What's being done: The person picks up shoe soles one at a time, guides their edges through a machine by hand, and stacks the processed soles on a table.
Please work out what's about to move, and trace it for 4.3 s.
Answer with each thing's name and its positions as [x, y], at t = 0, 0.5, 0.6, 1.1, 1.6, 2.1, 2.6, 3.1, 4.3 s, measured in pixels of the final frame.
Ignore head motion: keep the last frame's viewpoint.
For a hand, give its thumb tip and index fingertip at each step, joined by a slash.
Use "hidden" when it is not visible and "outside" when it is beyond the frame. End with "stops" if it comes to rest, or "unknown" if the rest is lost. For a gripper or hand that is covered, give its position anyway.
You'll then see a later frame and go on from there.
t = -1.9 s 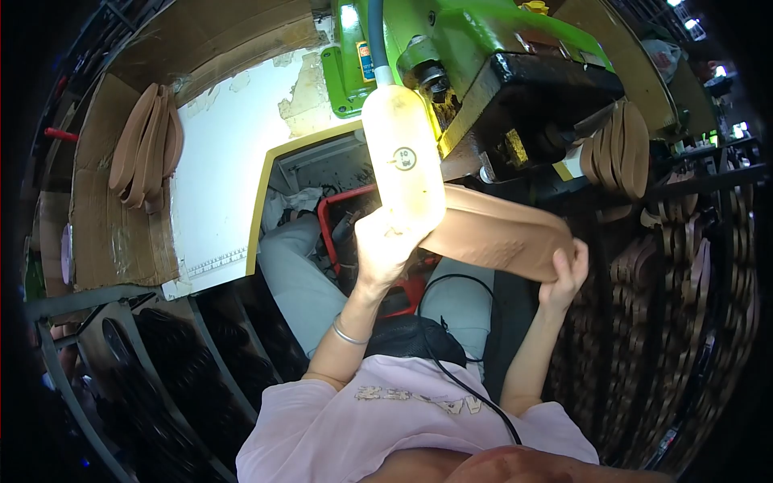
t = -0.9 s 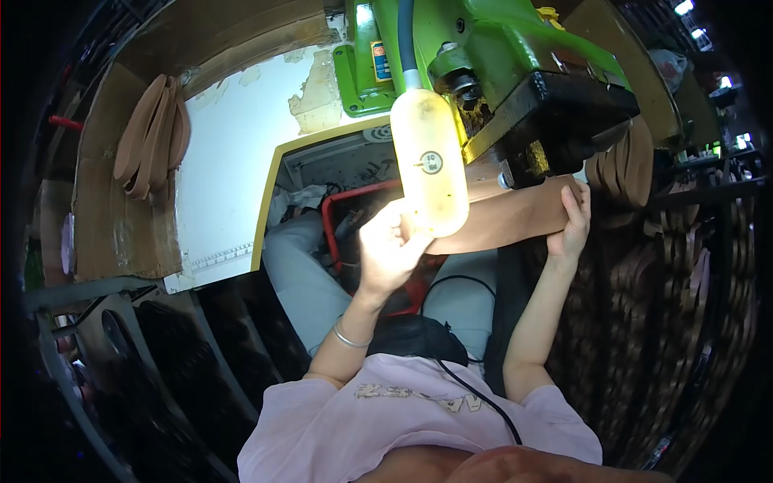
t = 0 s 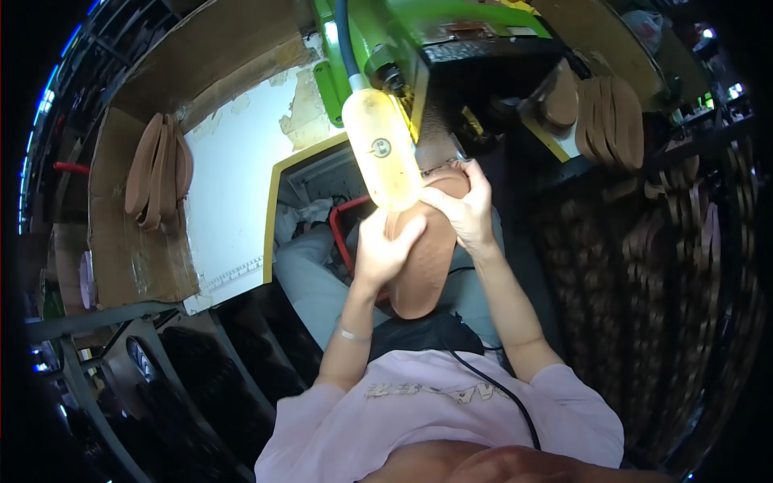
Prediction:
tan shoe sole: [425, 248] [468, 239] [480, 231] [431, 216] [389, 245] [442, 240] [449, 241] [448, 256] [587, 176]
left hand: [420, 223]/[416, 203] [431, 226]/[423, 202] [436, 226]/[428, 200] [364, 222]/[359, 204] [346, 294]/[335, 284] [447, 210]/[437, 190] [418, 215]/[404, 194] [414, 211]/[408, 199] [542, 202]/[531, 187]
right hand: [424, 192]/[445, 171] [517, 280]/[517, 267] [545, 254]/[545, 242] [502, 157]/[502, 150] [412, 204]/[428, 191] [450, 253]/[461, 227] [486, 279]/[487, 268] [474, 316]/[473, 296] [584, 181]/[600, 176]

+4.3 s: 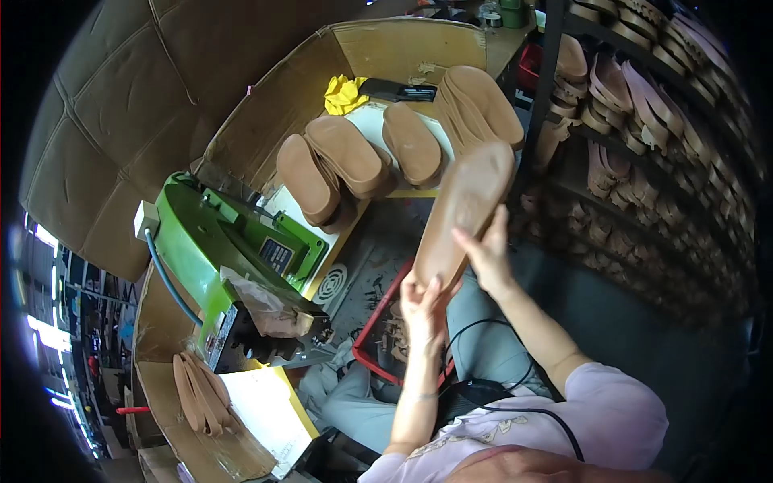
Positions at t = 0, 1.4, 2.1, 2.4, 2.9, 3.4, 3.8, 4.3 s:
tan shoe sole: hidden hidden [215, 371] [218, 406] [313, 422] [408, 353] [397, 356] [411, 320]
tan shoe sole: hidden hidden [202, 375] [218, 376] stops
left hand: [435, 278]/[425, 268] [191, 430]/[187, 443] [249, 390]/[216, 393] [235, 418]/[209, 425] [323, 442]/[271, 416] [378, 349]/[370, 338] [353, 345]/[346, 336] [367, 352]/[356, 336]
right hand: [460, 226]/[480, 197] [402, 106]/[408, 90] [407, 83]/[411, 70] [408, 80]/[412, 67] [408, 325]/[396, 298] [442, 382]/[433, 365] [446, 396]/[436, 379] [480, 296]/[479, 284]

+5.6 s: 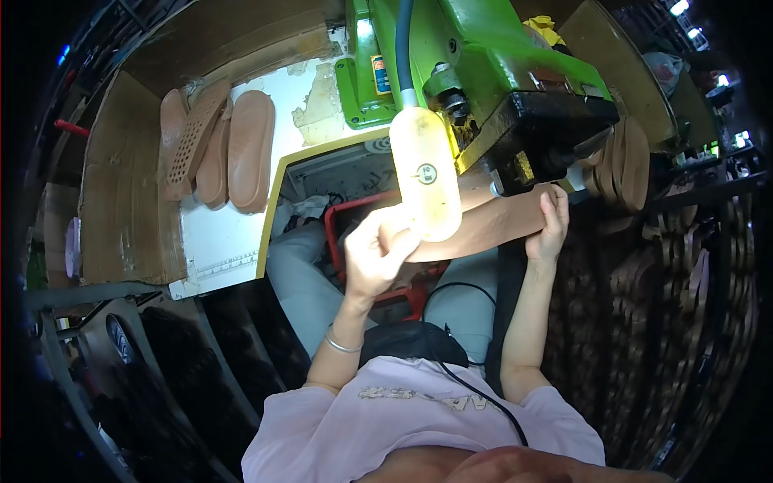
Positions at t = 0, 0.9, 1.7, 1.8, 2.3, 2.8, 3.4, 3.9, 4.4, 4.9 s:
tan shoe sole: [481, 223] [493, 217] [425, 245] [417, 248] [451, 267] [470, 262] [448, 236] [401, 262] [442, 263] [497, 275]
left hand: [415, 237]/[407, 213] [439, 234]/[432, 212] [346, 258]/[341, 235] [339, 273]/[334, 255] [449, 224]/[445, 212] [430, 240]/[426, 229] [392, 234]/[386, 214] [347, 301]/[334, 294] [447, 241]/[432, 216] [438, 258]/[422, 223]
right hand: [547, 196]/[548, 185] [566, 192]/[565, 186] [505, 210]/[510, 207] [487, 213]/[497, 206] [457, 218]/[474, 201] [497, 310]/[499, 296] [533, 184]/[530, 174] [436, 222]/[465, 204] [459, 219]/[492, 207] [482, 243]/[506, 216]

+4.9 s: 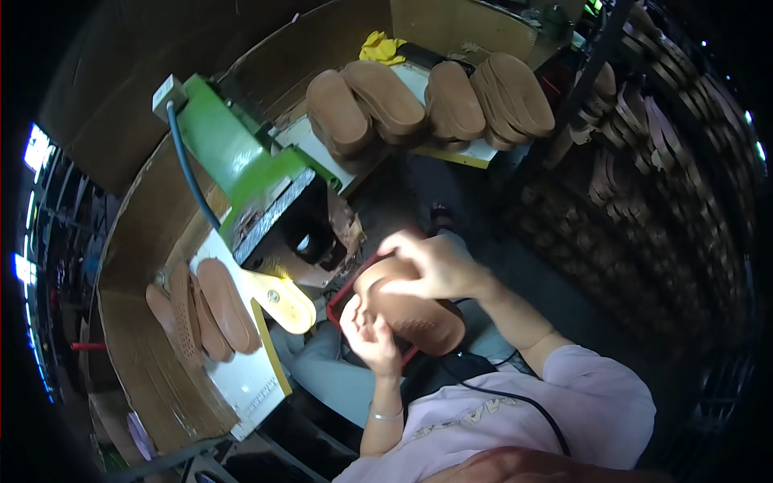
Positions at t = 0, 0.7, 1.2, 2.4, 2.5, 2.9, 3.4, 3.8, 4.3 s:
tan shoe sole: [408, 308] [505, 110] [454, 94] stops
tan shoe sole: [227, 304] [225, 303] [225, 326] [403, 302] [406, 303] [430, 282] [422, 246] [430, 274] [435, 257]
left hand: [373, 316]/[349, 297] [247, 330]/[224, 334] [230, 368]/[221, 370] [371, 281]/[370, 282] [372, 284]/[371, 285] [372, 292]/[367, 278] [374, 290]/[365, 282] [379, 278]/[374, 263] [373, 289]/[370, 282]
right hand: [391, 288]/[396, 254] [522, 40]/[518, 39] [461, 68]/[465, 52] [431, 359]/[420, 335] [439, 358]/[428, 335] [487, 302]/[482, 285] [475, 197]/[471, 181] [488, 286]/[486, 260] [496, 220]/[497, 208]

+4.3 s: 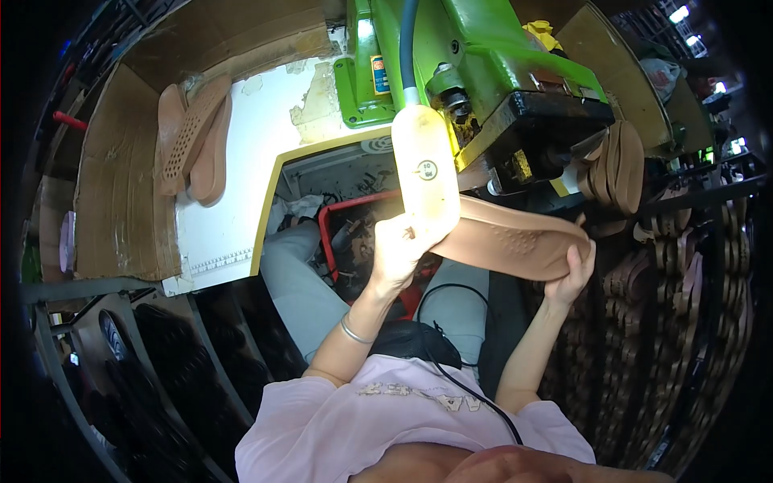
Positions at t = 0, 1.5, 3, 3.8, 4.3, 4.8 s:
tan shoe sole: [505, 239] [467, 260] [611, 130] [579, 86] hidden hidden
tan shoe sole: [193, 134] [193, 134] [196, 128] [179, 214] [405, 257] [453, 275]
left hand: [439, 229]/[439, 220] [433, 230]/[429, 223] [195, 169]/[164, 160] [164, 264]/[148, 259] [375, 262]/[351, 238] [456, 246]/[445, 243]
right hand: [573, 248]/[577, 239] [495, 305]/[498, 291] [648, 202]/[646, 192] [594, 125]/[587, 113] [444, 293]/[446, 269] [452, 324]/[450, 303]

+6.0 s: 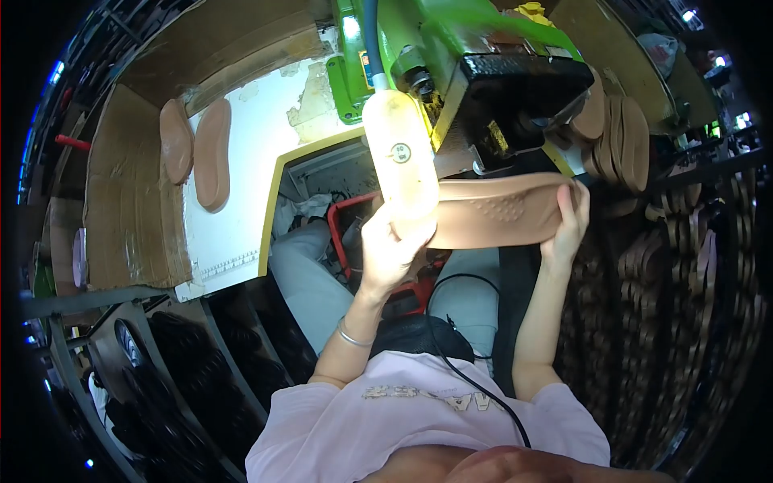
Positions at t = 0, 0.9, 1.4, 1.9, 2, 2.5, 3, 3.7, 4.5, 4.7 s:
tan shoe sole: [489, 213] [425, 263] [458, 250] [483, 229] [473, 224] [388, 246] [433, 258] [649, 153] [647, 150] [637, 133]
tan shoe sole: [213, 153] [213, 153] [213, 153] [213, 153] [213, 153] [213, 153] [213, 153] [215, 144] [344, 257] [370, 265]
left hand: [434, 225]/[424, 199] [434, 213]/[430, 201] [445, 201]/[440, 189] [418, 222]/[406, 198] [404, 228]/[393, 206] [325, 279]/[314, 276] [444, 305]/[442, 293] [225, 170]/[202, 167] [294, 291]/[258, 240] [320, 283]/[282, 226]
right hand: [567, 187]/[568, 178] [438, 200]/[459, 191] [443, 313]/[444, 291] [543, 251]/[545, 235] [548, 218]/[547, 205] [444, 209]/[457, 189] [414, 215]/[450, 191] [661, 180]/[658, 183] [671, 180]/[648, 163] [654, 151]/[637, 138]

